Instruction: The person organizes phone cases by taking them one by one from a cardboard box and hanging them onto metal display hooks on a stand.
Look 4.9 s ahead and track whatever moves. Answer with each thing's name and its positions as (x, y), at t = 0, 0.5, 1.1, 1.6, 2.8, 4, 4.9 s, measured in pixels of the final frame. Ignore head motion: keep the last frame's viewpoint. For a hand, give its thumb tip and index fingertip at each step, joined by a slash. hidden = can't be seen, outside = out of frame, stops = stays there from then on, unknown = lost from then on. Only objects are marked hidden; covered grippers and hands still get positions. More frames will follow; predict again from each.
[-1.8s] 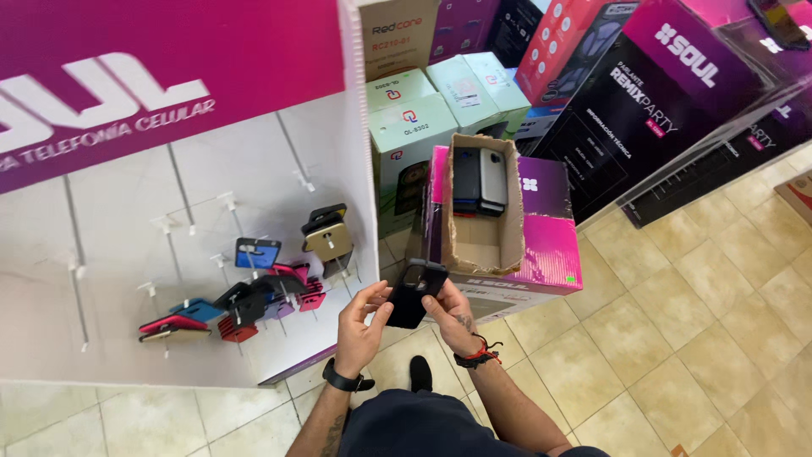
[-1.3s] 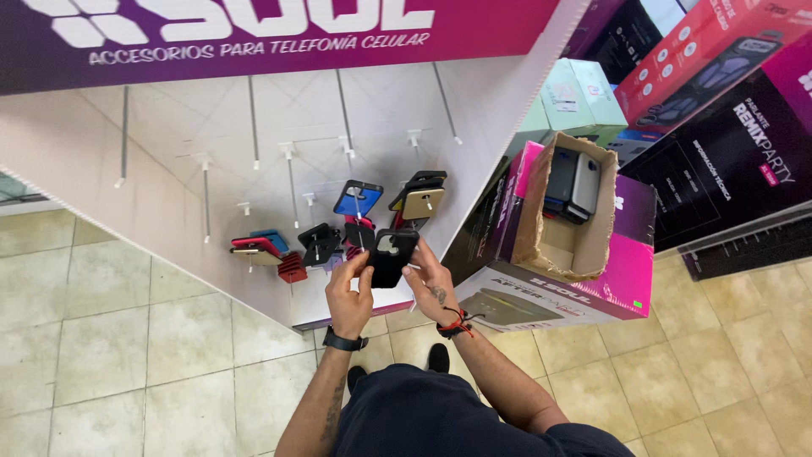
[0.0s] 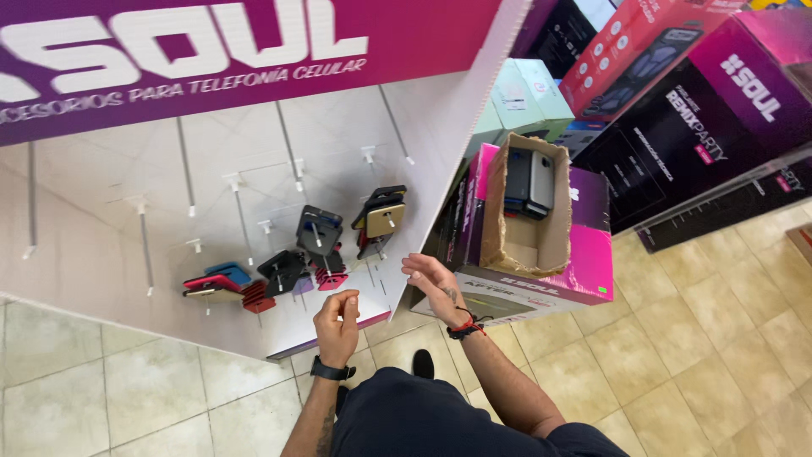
silver-gray phone case: (542, 180) (542, 180) (542, 180) (537, 193) (538, 247) (329, 265) (319, 242)
left hand: (352, 297)/(356, 289) (424, 288)/(424, 301) (532, 220)/(528, 212) (533, 207)/(516, 196) (520, 263)/(523, 232) (317, 282)/(302, 256) (366, 310)/(367, 296)
right hand: (411, 272)/(407, 250) (514, 250)/(509, 242) (557, 258)/(552, 255) (553, 265)/(548, 266) (556, 252)/(555, 238) (354, 274)/(353, 239) (404, 287)/(398, 267)

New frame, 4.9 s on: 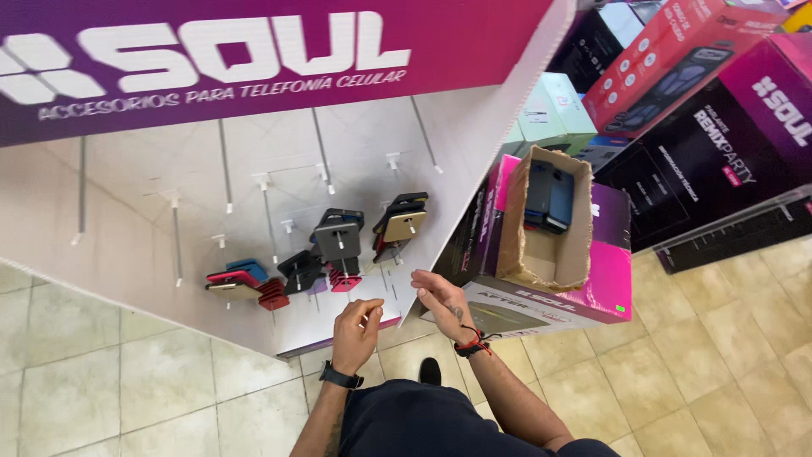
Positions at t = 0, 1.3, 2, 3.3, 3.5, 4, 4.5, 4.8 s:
matte black phone case: (539, 188) (539, 188) (521, 186) (398, 317) (356, 319) (283, 281) (270, 239) (261, 229)
left hand: (378, 309)/(380, 296) (471, 276)/(453, 288) (471, 275)/(453, 287) (375, 332)/(370, 312) (338, 337)/(331, 316) (274, 362)/(272, 356) (263, 355)/(264, 351) (265, 353)/(267, 348)
right hand: (418, 289)/(412, 268) (533, 209)/(536, 195) (520, 190)/(521, 188) (411, 319)/(409, 311) (371, 314)/(373, 308) (303, 272)/(304, 267) (291, 230)/(287, 218) (288, 227)/(290, 209)

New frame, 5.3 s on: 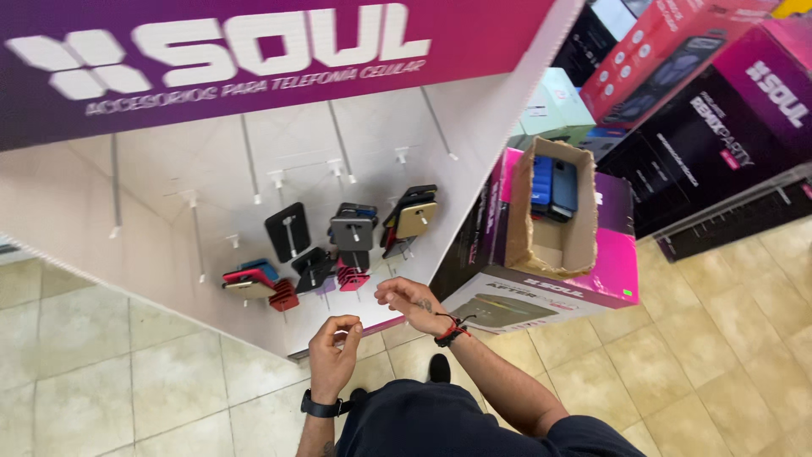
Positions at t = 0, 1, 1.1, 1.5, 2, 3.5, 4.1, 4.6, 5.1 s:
navy blue phone case: (565, 187) (565, 187) (565, 187) (565, 187) (566, 194) (464, 280) (332, 276) (312, 249) (297, 242)
left hand: (358, 324)/(359, 321) (514, 260)/(519, 251) (535, 243)/(540, 232) (554, 212)/(539, 210) (553, 209)/(537, 202) (420, 316)/(419, 304) (328, 371)/(328, 366) (306, 377)/(306, 368) (303, 375)/(303, 367)
right hand: (384, 293)/(376, 287) (562, 257)/(556, 255) (570, 259)/(565, 258) (574, 266)/(570, 268) (572, 267)/(567, 268) (472, 284)/(466, 274) (349, 272)/(347, 266) (326, 242)/(324, 233) (327, 250)/(332, 244)

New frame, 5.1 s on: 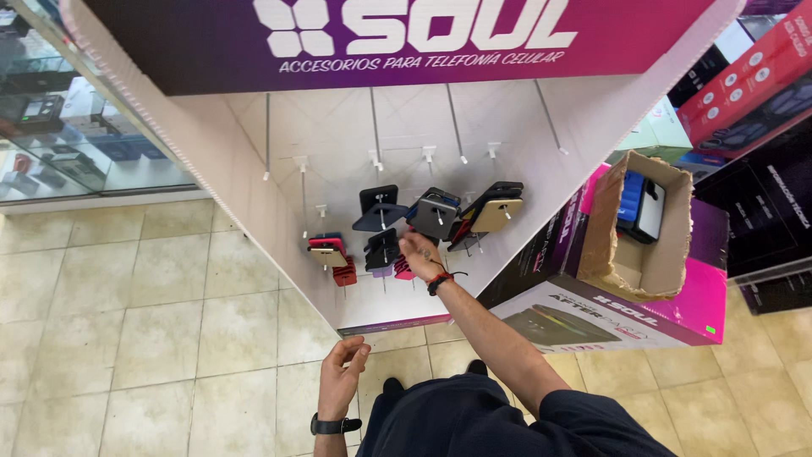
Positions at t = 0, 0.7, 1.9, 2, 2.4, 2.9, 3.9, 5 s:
frosted phone case with black rim: (651, 209) (651, 209) (651, 209) (651, 209) (654, 219) (653, 218) (671, 221) (522, 290)
left hand: (366, 346)/(366, 339) (495, 320)/(497, 315) (637, 240)/(624, 235) (639, 243)/(628, 235) (644, 245)/(633, 219) (649, 247)/(611, 238) (647, 238)/(645, 238) (484, 324)/(478, 301)
right hand: (401, 234)/(404, 230) (532, 302)/(525, 302) (624, 335)/(620, 334) (620, 333)/(615, 332) (617, 329)/(610, 327) (622, 335)/(619, 334) (666, 323)/(660, 320) (538, 290)/(537, 278)

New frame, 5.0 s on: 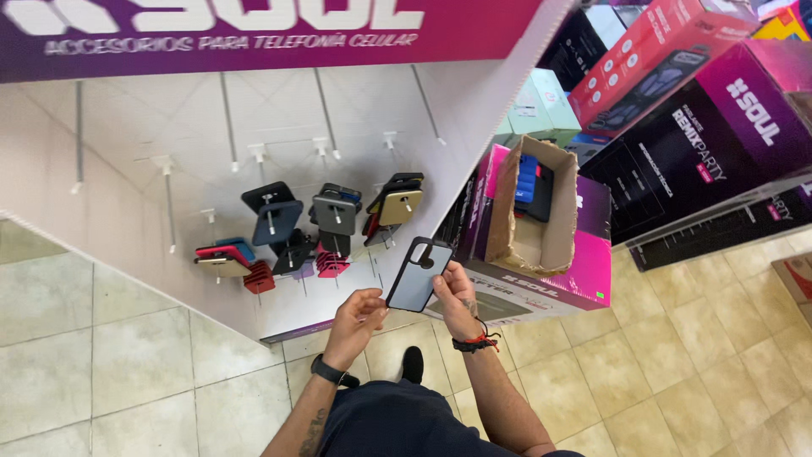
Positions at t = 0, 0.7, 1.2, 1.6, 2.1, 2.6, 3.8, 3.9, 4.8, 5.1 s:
frosted phone case with black rim: (419, 274) (280, 257) (266, 241) (258, 231) (269, 235) stops
bright blue puffer phone case: (525, 179) (525, 179) (525, 179) (525, 179) (525, 179) (525, 179) (508, 180) (509, 181) (517, 182) (518, 212)
left hand: (386, 313)/(381, 290) (279, 346)/(280, 335) (257, 346)/(261, 338) (258, 339)/(262, 331) (315, 334)/(320, 327) (404, 313)/(406, 311) (432, 283)/(429, 284) (432, 285)/(429, 282) (422, 301)/(421, 299) (410, 305)/(411, 301)
right hand: (436, 272)/(435, 260) (304, 245)/(301, 231) (296, 227)/(293, 216) (290, 223)/(289, 211) (377, 271)/(372, 268) (499, 276)/(493, 274) (507, 192)/(511, 188) (507, 191)/(513, 187) (517, 186)/(523, 181) (522, 221)/(523, 210)

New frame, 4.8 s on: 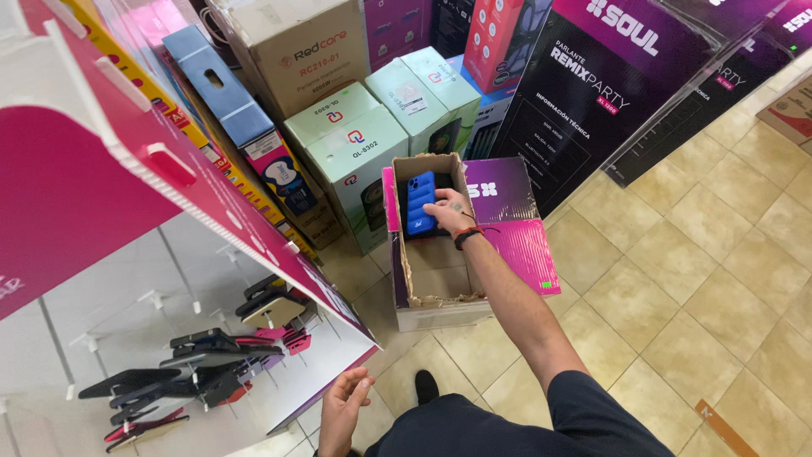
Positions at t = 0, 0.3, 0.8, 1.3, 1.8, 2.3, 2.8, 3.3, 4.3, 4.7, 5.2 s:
bright blue puffer phone case: (420, 204) (424, 245) (327, 424) outside outside outside (65, 439) (33, 448) (33, 448) hidden hidden
left hand: (367, 378)/(368, 372) (352, 392)/(355, 383) (324, 439)/(325, 410) outside outside outside outside outside (335, 410)/(338, 399) (379, 366)/(383, 359) (364, 355)/(365, 350)
right hand: (423, 207)/(431, 194) (435, 249)/(434, 234) (348, 425)/(343, 400) outside outside/(111, 440) (117, 435)/(120, 414) (103, 401)/(101, 385) (122, 447)/(140, 403) (396, 326)/(392, 333) (439, 284)/(437, 286) (418, 228)/(421, 220)

